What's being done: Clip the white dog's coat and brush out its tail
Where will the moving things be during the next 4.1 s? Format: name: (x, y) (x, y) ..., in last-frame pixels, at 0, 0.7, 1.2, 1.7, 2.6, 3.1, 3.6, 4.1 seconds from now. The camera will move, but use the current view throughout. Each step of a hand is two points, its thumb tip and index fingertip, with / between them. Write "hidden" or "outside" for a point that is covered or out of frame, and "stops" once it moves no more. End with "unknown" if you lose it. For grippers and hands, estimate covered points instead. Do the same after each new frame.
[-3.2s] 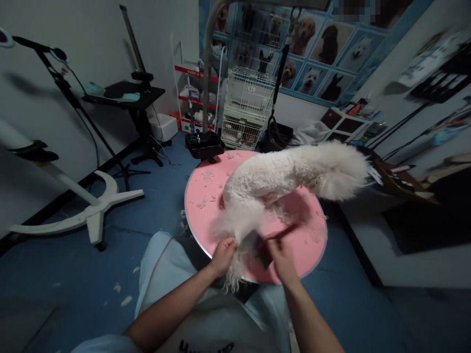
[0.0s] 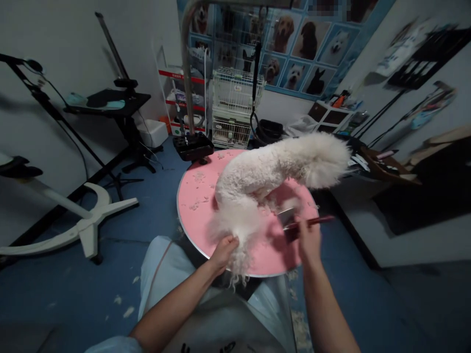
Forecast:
slicker brush with dark red handle: (297, 225) (261, 240) (270, 257) (280, 256) (265, 255) (294, 233) (253, 238) (289, 242)
left hand: (241, 239)/(242, 244) (242, 236)/(245, 237) (248, 239)/(247, 244) (250, 238)/(250, 242) (241, 238)/(238, 243) (227, 241)/(225, 251) (229, 242)/(229, 251) (237, 238)/(239, 243)
right hand: (295, 218)/(291, 224) (282, 228)/(280, 231) (286, 250)/(285, 251) (283, 253)/(283, 253) (280, 256)/(280, 256) (279, 227)/(276, 232) (266, 225)/(266, 228) (280, 232)/(279, 233)

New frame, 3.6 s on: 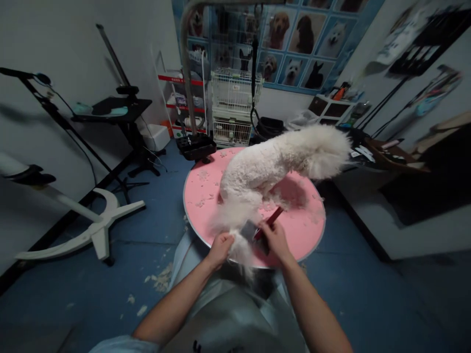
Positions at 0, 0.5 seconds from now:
slicker brush with dark red handle: (260, 231) (295, 234)
left hand: (237, 236)/(237, 246) (245, 233)/(247, 237)
right hand: (272, 218)/(272, 222) (287, 225)/(286, 226)

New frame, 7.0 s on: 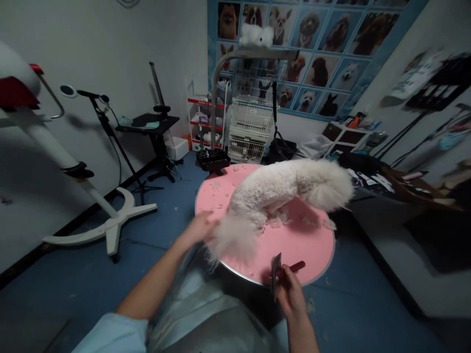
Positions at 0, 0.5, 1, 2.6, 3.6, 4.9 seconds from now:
slicker brush with dark red handle: (281, 273) (255, 316) (260, 299) (260, 226) (287, 228) (332, 244)
white dog's fluffy tail: (233, 239) (241, 268) hidden (239, 258) (249, 248) (253, 242)
left hand: (212, 221)/(210, 217) (232, 307)/(241, 306) unknown
right hand: (284, 268)/(283, 269) (250, 294)/(247, 289) (264, 280)/(260, 285) (278, 207)/(281, 210) (291, 223)/(290, 228) (326, 236)/(327, 242)

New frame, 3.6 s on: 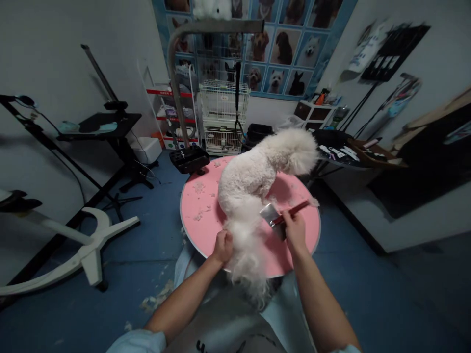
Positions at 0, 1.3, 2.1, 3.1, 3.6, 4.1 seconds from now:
slicker brush with dark red handle: (280, 219) (321, 224) (250, 295) (271, 338) (260, 315) outside
white dog's fluffy tail: (247, 251) (250, 242) (246, 260) (259, 266) (255, 263) (255, 282)
left hand: (234, 233)/(229, 244) (235, 228)/(227, 240) (241, 243)/(244, 243) (261, 260)/(263, 248) (257, 258)/(261, 248) (255, 258)/(260, 251)
right hand: (283, 215)/(282, 218) (315, 219)/(316, 223) (241, 308)/(248, 306) (253, 345)/(261, 333) (248, 327)/(255, 320) outside

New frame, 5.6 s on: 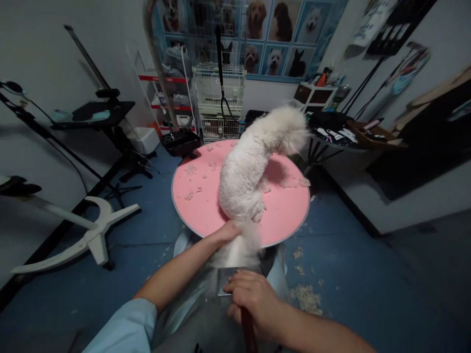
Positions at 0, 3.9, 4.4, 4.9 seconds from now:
slicker brush with dark red handle: (240, 297) (238, 332) outside (258, 274)
white dog's fluffy tail: (240, 248) hidden (255, 256) (236, 256)
right hand: (229, 306)/(232, 307) (228, 348)/(233, 346) (359, 322)/(329, 312) (247, 268)/(248, 278)

